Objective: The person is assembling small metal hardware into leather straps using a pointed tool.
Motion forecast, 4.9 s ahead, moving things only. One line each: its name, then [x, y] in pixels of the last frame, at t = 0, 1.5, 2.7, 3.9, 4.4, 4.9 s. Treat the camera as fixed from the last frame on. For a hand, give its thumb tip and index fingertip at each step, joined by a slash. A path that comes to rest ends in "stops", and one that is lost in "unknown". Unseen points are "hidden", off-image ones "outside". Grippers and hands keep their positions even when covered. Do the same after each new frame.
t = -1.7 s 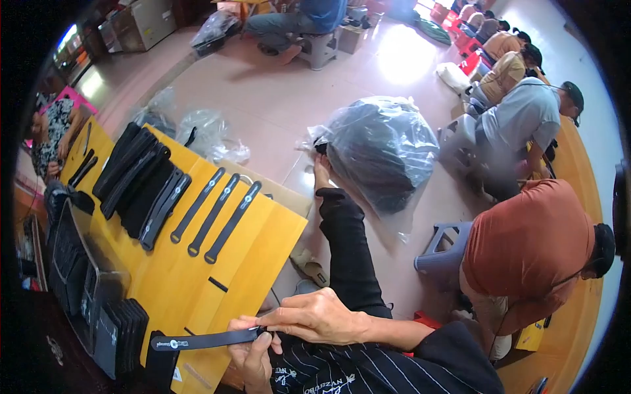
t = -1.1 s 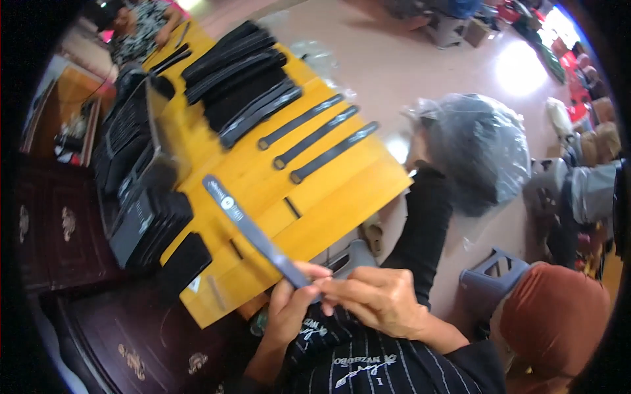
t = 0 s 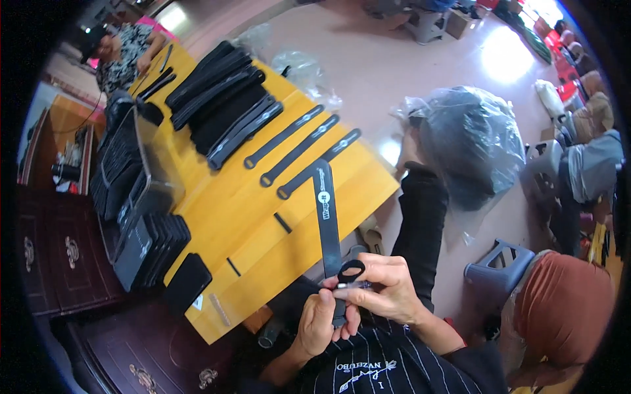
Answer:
black strap with white logo: [329, 241] [243, 248] [249, 251] [233, 270] [239, 272] [247, 289]
black strap with white logo: [351, 268] [354, 172] [344, 176] stops
small pointed metal tool: [353, 286] [326, 201] [329, 211] [322, 283] [318, 275] [319, 269]
left hand: [322, 287]/[352, 321] [259, 285]/[287, 275] [253, 285]/[290, 276] [264, 274]/[273, 248] [277, 271]/[277, 245] [289, 273]/[284, 251]
right hand: [341, 297]/[338, 282] [333, 206]/[337, 196] [339, 215]/[330, 194] [326, 291]/[325, 277] [329, 283]/[323, 268] [332, 278]/[324, 263]

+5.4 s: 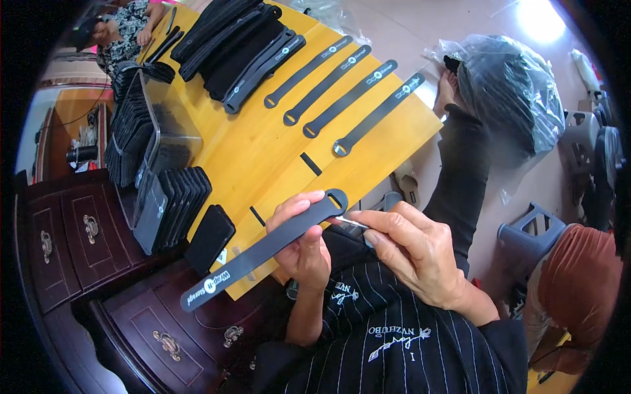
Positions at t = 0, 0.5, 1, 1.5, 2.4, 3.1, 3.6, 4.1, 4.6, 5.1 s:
black strap with white logo: [268, 246] [273, 254] [312, 289] [339, 291] [356, 286] [355, 300] [336, 311] [318, 314] [313, 290] [281, 273]
small pointed metal tool: [357, 225] [354, 226] [352, 227] [350, 219] hidden [355, 224] [376, 243] [357, 254] [361, 238] [360, 242]
left hand: [315, 235]/[300, 200] [323, 239]/[303, 209] [346, 248]/[323, 240] [351, 241]/[338, 238] [355, 245]/[352, 236] [355, 262]/[351, 254] [365, 272]/[352, 262] [355, 283]/[342, 274] [352, 265]/[343, 255] [327, 274]/[332, 260]
right hand: [371, 237]/[361, 216] [369, 239]/[360, 220] [364, 234]/[354, 219] [359, 230]/[351, 212] [370, 221]/[355, 206] [370, 236]/[366, 219] [369, 248]/[368, 233] [364, 260]/[358, 246] [369, 243]/[364, 226] [374, 246]/[359, 231]

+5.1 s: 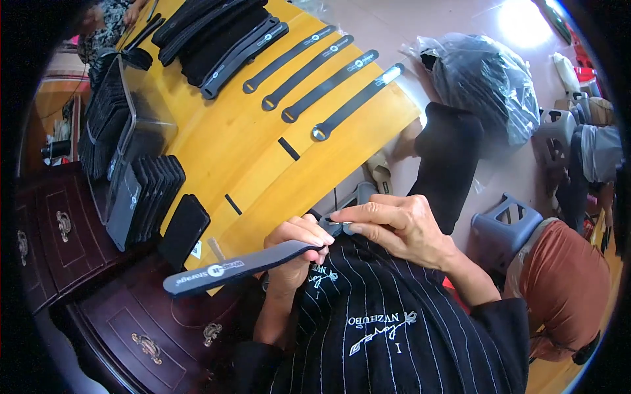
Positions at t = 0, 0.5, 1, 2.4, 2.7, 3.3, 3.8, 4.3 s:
black strap with white logo: [261, 259] [254, 255] [256, 262] [261, 241] [231, 231] [293, 199] [253, 217] [186, 134]
black strap with white logo: hidden hidden hidden [294, 250] [266, 242] [309, 233] [545, 80] [406, 153]
small pointed metal tool: [341, 225] [335, 235] [327, 242] [282, 225] [281, 223] [324, 238] hidden hidden
left hand: [311, 258]/[314, 244] [333, 236]/[307, 219] [325, 246]/[306, 224] [347, 268]/[343, 254] [269, 238]/[305, 243] [296, 251]/[330, 277] [264, 242]/[287, 245] [196, 137]/[195, 145]
right hand: [356, 228]/[341, 213] [360, 242]/[340, 220] [350, 247]/[338, 229] [298, 254]/[265, 233] [320, 227]/[289, 211] [317, 244]/[304, 232] [560, 81]/[550, 69] [398, 178]/[403, 176]

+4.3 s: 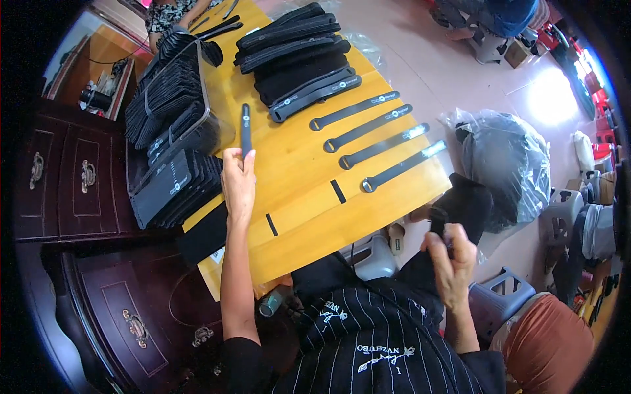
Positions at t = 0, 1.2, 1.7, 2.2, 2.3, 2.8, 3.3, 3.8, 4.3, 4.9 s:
black strap with white logo: [439, 219] [325, 267] [321, 234] [309, 212] [312, 210] [310, 204] [305, 199] [305, 197] [308, 196] [304, 200]
small pointed metal tool: hidden [341, 264] [383, 204] [363, 182] [364, 179] [364, 172] [356, 164] [358, 164] [360, 163] [352, 166]
left hand: [254, 150]/[249, 157] [317, 265]/[320, 259] [272, 248]/[274, 241] [263, 235]/[266, 232] [265, 235]/[268, 231] [264, 229]/[266, 224] [265, 221]/[262, 215] [265, 217]/[261, 213] [269, 214]/[264, 211] [265, 221]/[260, 215]
right hand: [428, 237]/[432, 236] [340, 289]/[345, 262] [372, 220]/[381, 215] [355, 190]/[362, 185] [357, 188]/[360, 179] [359, 178]/[362, 168] [355, 171]/[364, 171] [354, 172]/[364, 170] [355, 171]/[368, 172] [349, 173]/[360, 169]

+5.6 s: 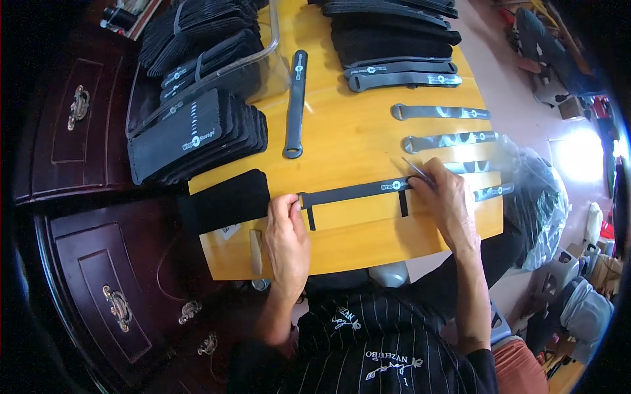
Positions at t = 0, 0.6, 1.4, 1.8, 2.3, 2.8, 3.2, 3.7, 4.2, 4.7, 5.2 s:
black strap with white logo: [461, 167] [461, 167] [470, 168] [469, 169] [384, 234] [362, 215] [357, 203] stops
small pointed metal tool: [421, 174] [418, 180] [484, 165] [495, 166] [453, 228] [446, 205] [449, 192] [443, 182] [444, 178] [430, 180] [427, 174]
left hand: [297, 205]/[293, 201] [324, 208]/[326, 199] [422, 175]/[423, 157] [423, 175]/[428, 170] [312, 247]/[311, 235] [298, 234]/[300, 226] [296, 216]/[290, 209] [298, 212]/[291, 204] [301, 210]/[293, 204] [293, 210]/[288, 210] [294, 209]/[289, 210]
right hand: [417, 179]/[430, 179] [416, 184]/[427, 178] [486, 170]/[486, 160] [492, 173]/[494, 165] [439, 233]/[440, 224] [425, 215]/[435, 207] [424, 207]/[437, 200] [422, 199]/[437, 193] [426, 196]/[437, 186] [418, 194]/[429, 187] [416, 191]/[432, 184]

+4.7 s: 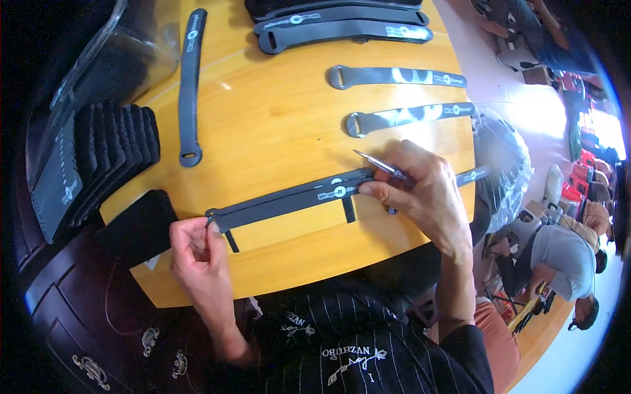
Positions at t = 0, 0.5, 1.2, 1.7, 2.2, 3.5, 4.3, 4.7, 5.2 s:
black strap with white logo: [465, 178] [465, 178] [465, 178] [465, 178] [473, 199] [289, 240] [278, 219] [283, 216] [296, 209]
black strap with white logo: [291, 204] [291, 203] [278, 200] [291, 190] [291, 197] stops
small pointed metal tool: [387, 168] [382, 161] [349, 173] [423, 170] [415, 205] [424, 206] [416, 188] [419, 188] [393, 187]
left hand: [214, 225]/[208, 227] [215, 224]/[210, 228] [249, 222]/[242, 215] [252, 225]/[249, 214] [397, 206]/[390, 196] [229, 256]/[226, 246] [227, 231]/[215, 224] [231, 227]/[217, 221] [218, 232]/[208, 230]
right hand: [371, 189]/[386, 177] [368, 184]/[390, 174] [336, 193]/[355, 183] [405, 184]/[414, 176] [414, 208]/[417, 188] [392, 218]/[405, 219] [385, 195]/[397, 197] [391, 190]/[399, 193] [373, 191]/[384, 193]

